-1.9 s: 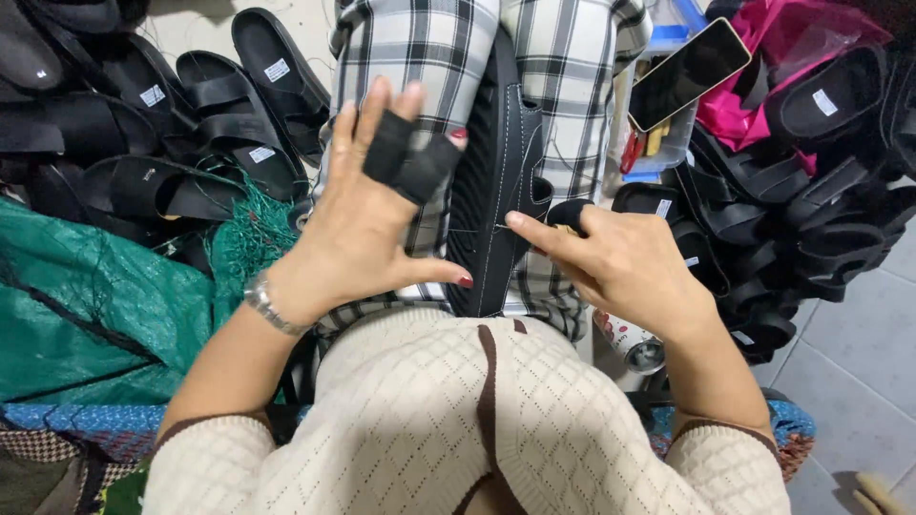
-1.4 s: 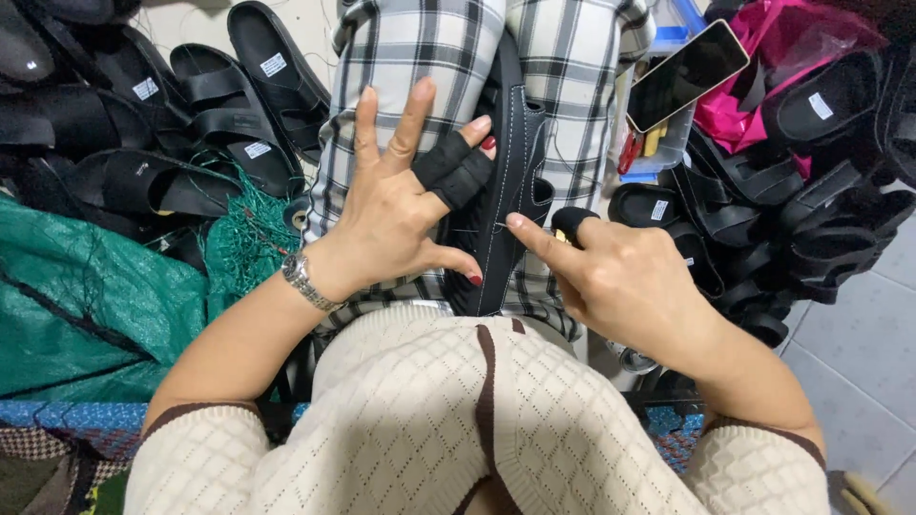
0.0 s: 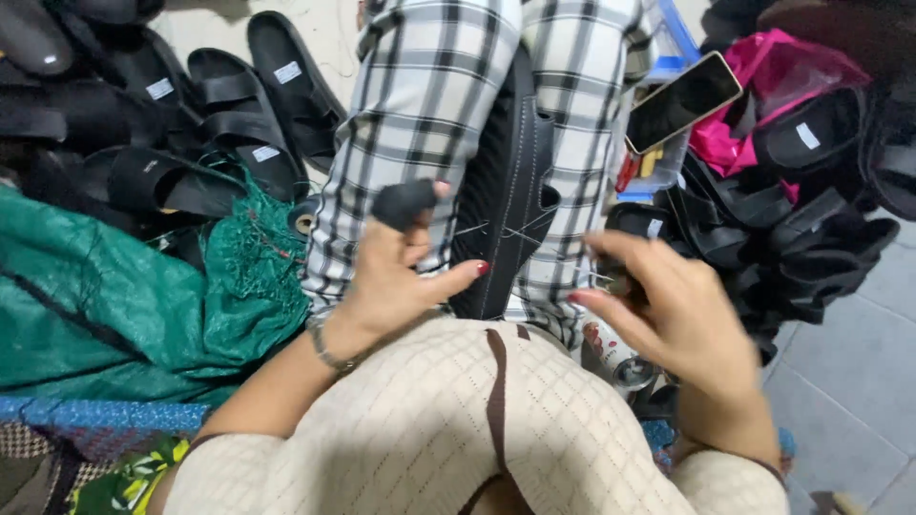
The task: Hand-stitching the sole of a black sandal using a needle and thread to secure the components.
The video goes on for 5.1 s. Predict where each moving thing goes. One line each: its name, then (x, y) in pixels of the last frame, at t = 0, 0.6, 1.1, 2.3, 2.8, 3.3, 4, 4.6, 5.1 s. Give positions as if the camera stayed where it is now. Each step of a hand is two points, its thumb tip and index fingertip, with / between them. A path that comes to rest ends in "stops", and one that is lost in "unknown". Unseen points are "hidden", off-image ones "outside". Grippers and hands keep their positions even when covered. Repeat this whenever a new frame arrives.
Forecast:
stitching awl with wooden handle: (608, 283) (550, 248) (610, 220) (642, 231) (616, 151) (518, 123) (579, 253) (603, 214) (571, 221)
thin white thread: (512, 229) (519, 224) (531, 215) (528, 205) (517, 196) (516, 209) (514, 231) (507, 231) (485, 226)
left hand: (480, 270)/(450, 180) (498, 276)/(471, 179) (384, 200)/(383, 183) (480, 282)/(511, 230) (292, 277)/(276, 287) (512, 256)/(453, 244) (466, 293)/(473, 287) (446, 270)/(410, 292) (475, 278)/(493, 138)
right hand: (588, 284)/(586, 238) (578, 233)/(577, 236) (591, 182)/(600, 188) (592, 239)/(593, 239) (578, 139)/(599, 102) (502, 113)/(534, 59) (540, 256)/(553, 233) (551, 214)/(554, 222) (566, 238)/(530, 206)

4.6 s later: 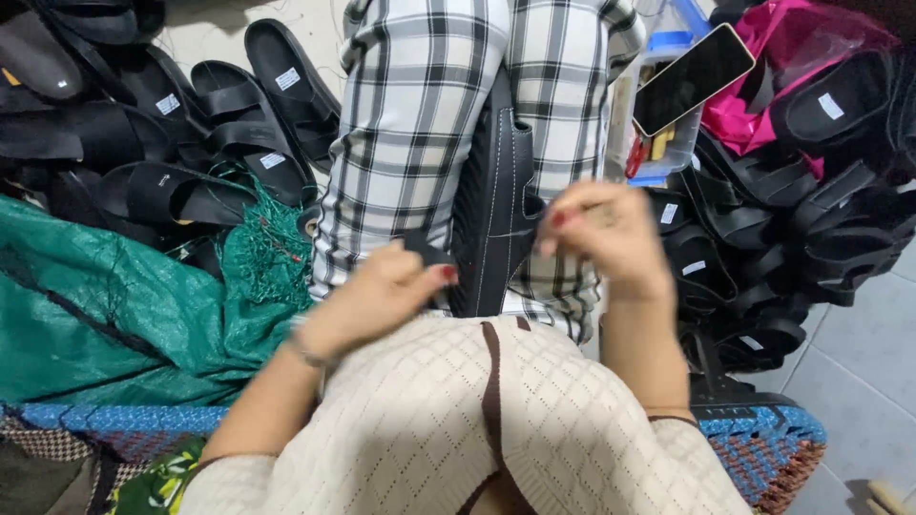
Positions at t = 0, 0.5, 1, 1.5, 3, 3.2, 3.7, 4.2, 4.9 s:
stitching awl with wooden handle: (601, 216) (568, 224) (562, 219) (526, 220) (515, 217) (517, 215) (624, 286) (625, 270) (555, 245)
black sandal with white stitching: (492, 197) (501, 195) (499, 192) (497, 192) (499, 189) (499, 189) (499, 189) (510, 195) (515, 183)
thin white thread: (504, 235) (480, 231) (471, 226) (471, 226) (474, 216) (478, 216) (508, 233) (525, 235) (510, 219)
left hand: (443, 275)/(409, 298) (472, 284)/(484, 141) (477, 275)/(493, 140) (496, 268)/(502, 135) (459, 229)/(467, 208) (472, 229)/(473, 207) (467, 271)/(446, 197) (500, 274)/(486, 190) (401, 215)/(391, 187)
right hand: (547, 217)/(551, 225) (563, 241)/(524, 209) (566, 240)/(516, 207) (545, 239)/(513, 209) (538, 225)/(521, 207) (538, 224)/(521, 206) (591, 304)/(589, 241) (594, 285)/(602, 298) (560, 222)/(565, 219)

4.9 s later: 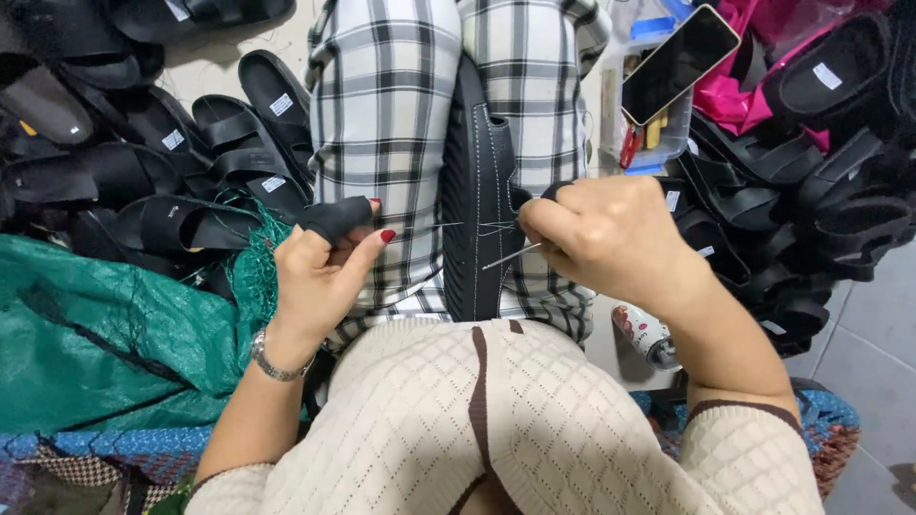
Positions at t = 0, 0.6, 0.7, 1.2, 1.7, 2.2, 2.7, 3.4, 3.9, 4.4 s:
stitching awl with wooden handle: (535, 248) (800, 155) (866, 132) (610, 230) (606, 170) (549, 216) (544, 210) (496, 217) (492, 221) (569, 253)
thin white thread: (490, 226) (473, 222) (476, 225) (490, 229) (490, 228) (459, 228) (450, 227) (457, 226) (459, 230) (485, 221)
left hand: (384, 230)/(371, 204) (327, 224)/(321, 201) (229, 202)/(220, 178) (443, 307)/(449, 313) (422, 317)/(379, 332) (460, 281)/(444, 146) (469, 279)/(464, 146) (459, 239)/(420, 224) (487, 275)/(455, 237) (442, 269)/(401, 183)
right hand: (539, 224)/(542, 222) (603, 143)/(594, 178) (842, 71)/(852, 48) (559, 241)/(552, 253) (545, 155)/(549, 163) (540, 230)/(498, 207) (554, 231)/(492, 202) (519, 228)/(519, 225) (518, 224)/(506, 214) (539, 252)/(529, 223)

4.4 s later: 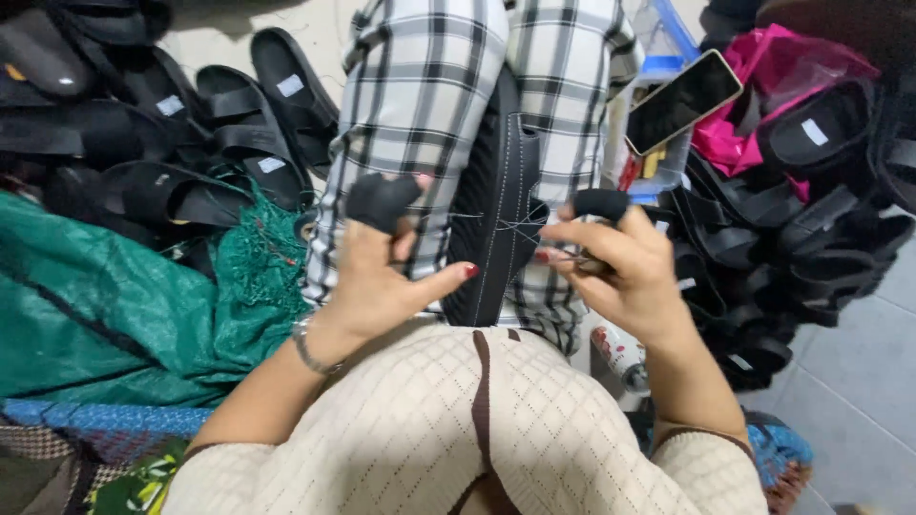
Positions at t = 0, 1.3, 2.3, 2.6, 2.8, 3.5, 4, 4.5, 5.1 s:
stitching awl with wooden handle: (587, 263) (605, 252) (569, 227) (574, 220) (574, 216) (525, 221) (516, 219) (506, 225) (508, 221)
thin white thread: (507, 225) (512, 230) (477, 229) (467, 226) (467, 226) (467, 226) (467, 226) (473, 228) (481, 230)
left hand: (458, 269)/(428, 177) (442, 284)/(429, 275) (397, 196)/(353, 92) (477, 278)/(494, 139) (479, 277)/(496, 140) (493, 269)/(494, 146) (490, 278)/(479, 156) (467, 268)/(477, 256) (494, 271)/(473, 245)
right hand: (556, 260)/(551, 231) (564, 249)/(558, 242) (558, 243)/(522, 210) (568, 239)/(523, 205) (572, 235)/(522, 205) (539, 240)/(509, 207) (556, 237)/(531, 202) (550, 253)/(509, 201) (552, 230)/(523, 198)

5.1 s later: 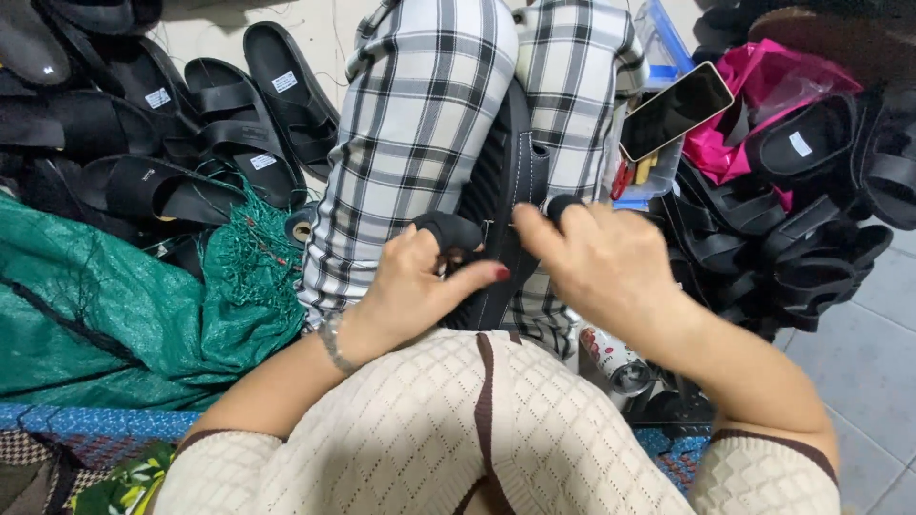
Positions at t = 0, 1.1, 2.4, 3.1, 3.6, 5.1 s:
stitching awl with wooden handle: (512, 225) (575, 240) (523, 218) (521, 226) (616, 271) (615, 247)
thin white thread: (485, 233) hidden (466, 259) (493, 235) (515, 225) (531, 225)
left hand: (497, 275)/(477, 248) (479, 281)/(510, 158) (436, 286)/(447, 285) (488, 263)/(489, 243) (417, 217)/(417, 190) (467, 279)/(428, 274)
right hand: (557, 235)/(529, 202) (585, 269)/(535, 211) (538, 229)/(542, 219) (563, 238)/(528, 222) (567, 287)/(588, 226) (579, 242)/(579, 239)

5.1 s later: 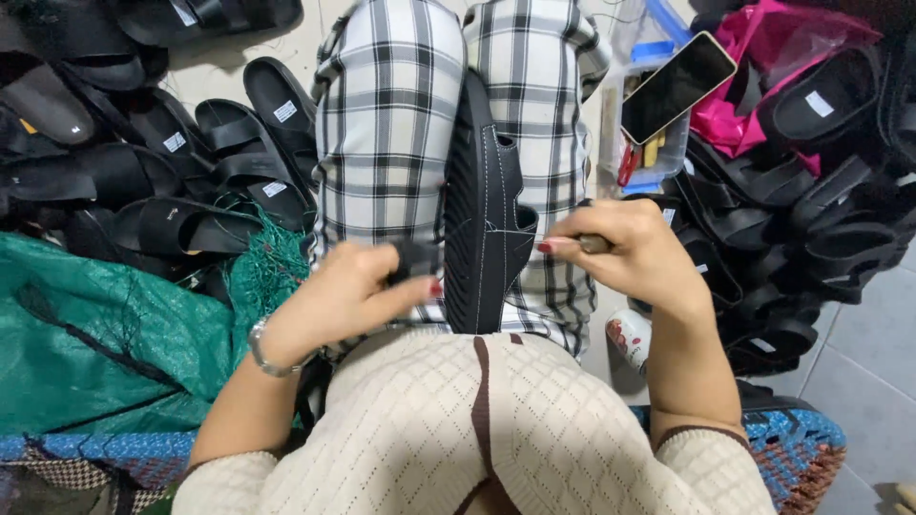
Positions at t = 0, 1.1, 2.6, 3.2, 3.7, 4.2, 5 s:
stitching awl with wooden handle: (590, 245) (547, 219) (489, 216) (584, 255) (528, 253) (531, 243) (856, 196)
thin white thread: (498, 232) (457, 232) (457, 222) (486, 218) (491, 219) (493, 214) (486, 221)
left hand: (439, 292)/(406, 290) (458, 278)/(434, 133) (452, 237)/(450, 213) (460, 271)/(412, 184) (466, 261)/(449, 203) (428, 229)/(430, 207) (272, 198)/(275, 175)
right hand: (552, 243)/(551, 240) (541, 240)/(499, 210) (506, 224)/(499, 211) (528, 253)/(531, 216) (551, 220)/(530, 200) (541, 197)/(526, 195) (859, 131)/(843, 132)

